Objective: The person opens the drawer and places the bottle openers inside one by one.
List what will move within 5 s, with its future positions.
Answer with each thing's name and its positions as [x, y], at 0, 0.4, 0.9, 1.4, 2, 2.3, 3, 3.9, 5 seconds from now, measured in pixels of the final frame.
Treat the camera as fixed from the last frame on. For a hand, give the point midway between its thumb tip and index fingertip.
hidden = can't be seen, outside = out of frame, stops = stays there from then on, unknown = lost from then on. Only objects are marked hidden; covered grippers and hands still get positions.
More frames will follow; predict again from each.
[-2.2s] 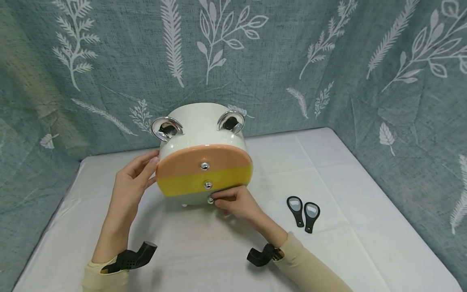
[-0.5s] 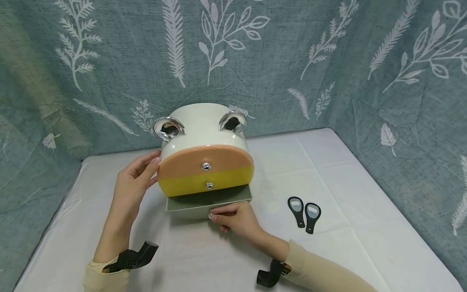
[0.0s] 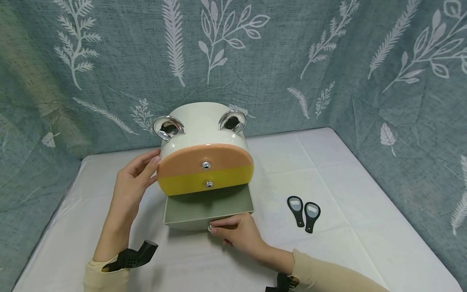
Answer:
black bottle opener: [311, 216] [311, 216] [311, 216] [311, 216] [311, 216] [311, 216] [310, 212] [306, 208] [291, 195]
right hand: [202, 225] [205, 229] [249, 220] [287, 193] [301, 205] [300, 205] [300, 207] [298, 205] [286, 194]

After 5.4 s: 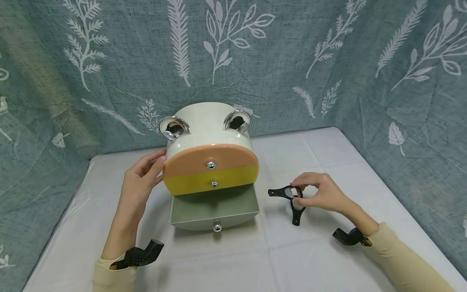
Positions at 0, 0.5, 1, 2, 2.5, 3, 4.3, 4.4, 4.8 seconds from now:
black bottle opener: [285, 192] [259, 195] [235, 198] [218, 212] stops
right hand: [282, 192] [257, 195] [234, 198] [256, 194] [282, 193] [291, 196] [286, 202] stops

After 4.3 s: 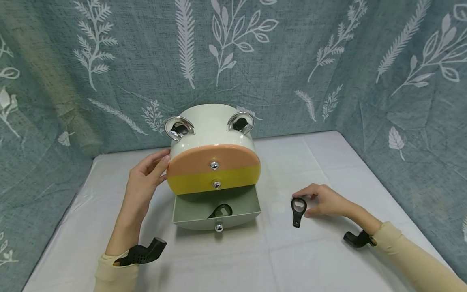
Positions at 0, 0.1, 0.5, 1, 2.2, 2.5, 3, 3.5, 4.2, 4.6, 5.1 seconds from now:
black bottle opener: [298, 211] [298, 211] [299, 211] [300, 211] [294, 208] [294, 208] [286, 202] [266, 202] [237, 202] [221, 203] [221, 203]
right hand: [287, 204] [287, 204] [287, 204] [287, 207] [283, 203] [282, 202] [278, 197] [259, 197] [240, 188] [240, 206] [229, 218]

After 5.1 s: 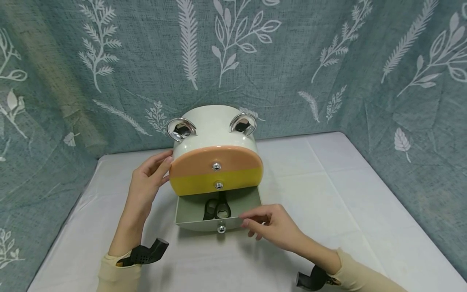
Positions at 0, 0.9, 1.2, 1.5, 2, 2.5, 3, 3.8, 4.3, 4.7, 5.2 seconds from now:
green drawer with silver knob: [219, 215] [219, 215] [219, 215] [219, 215] [220, 214] [220, 214] [219, 213] [218, 208] [217, 205] [215, 201] [214, 198]
right hand: [231, 220] [214, 225] [213, 226] [211, 227] [211, 226] [212, 224] [212, 223] [210, 216] [211, 210] [210, 204] [211, 200]

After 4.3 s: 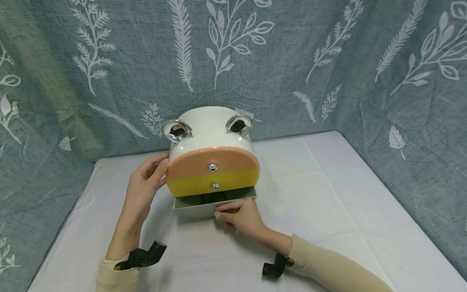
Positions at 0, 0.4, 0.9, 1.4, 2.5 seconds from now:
green drawer with silver knob: [214, 206] [212, 203] [211, 199] stops
right hand: [208, 211] [207, 205] [208, 202] stops

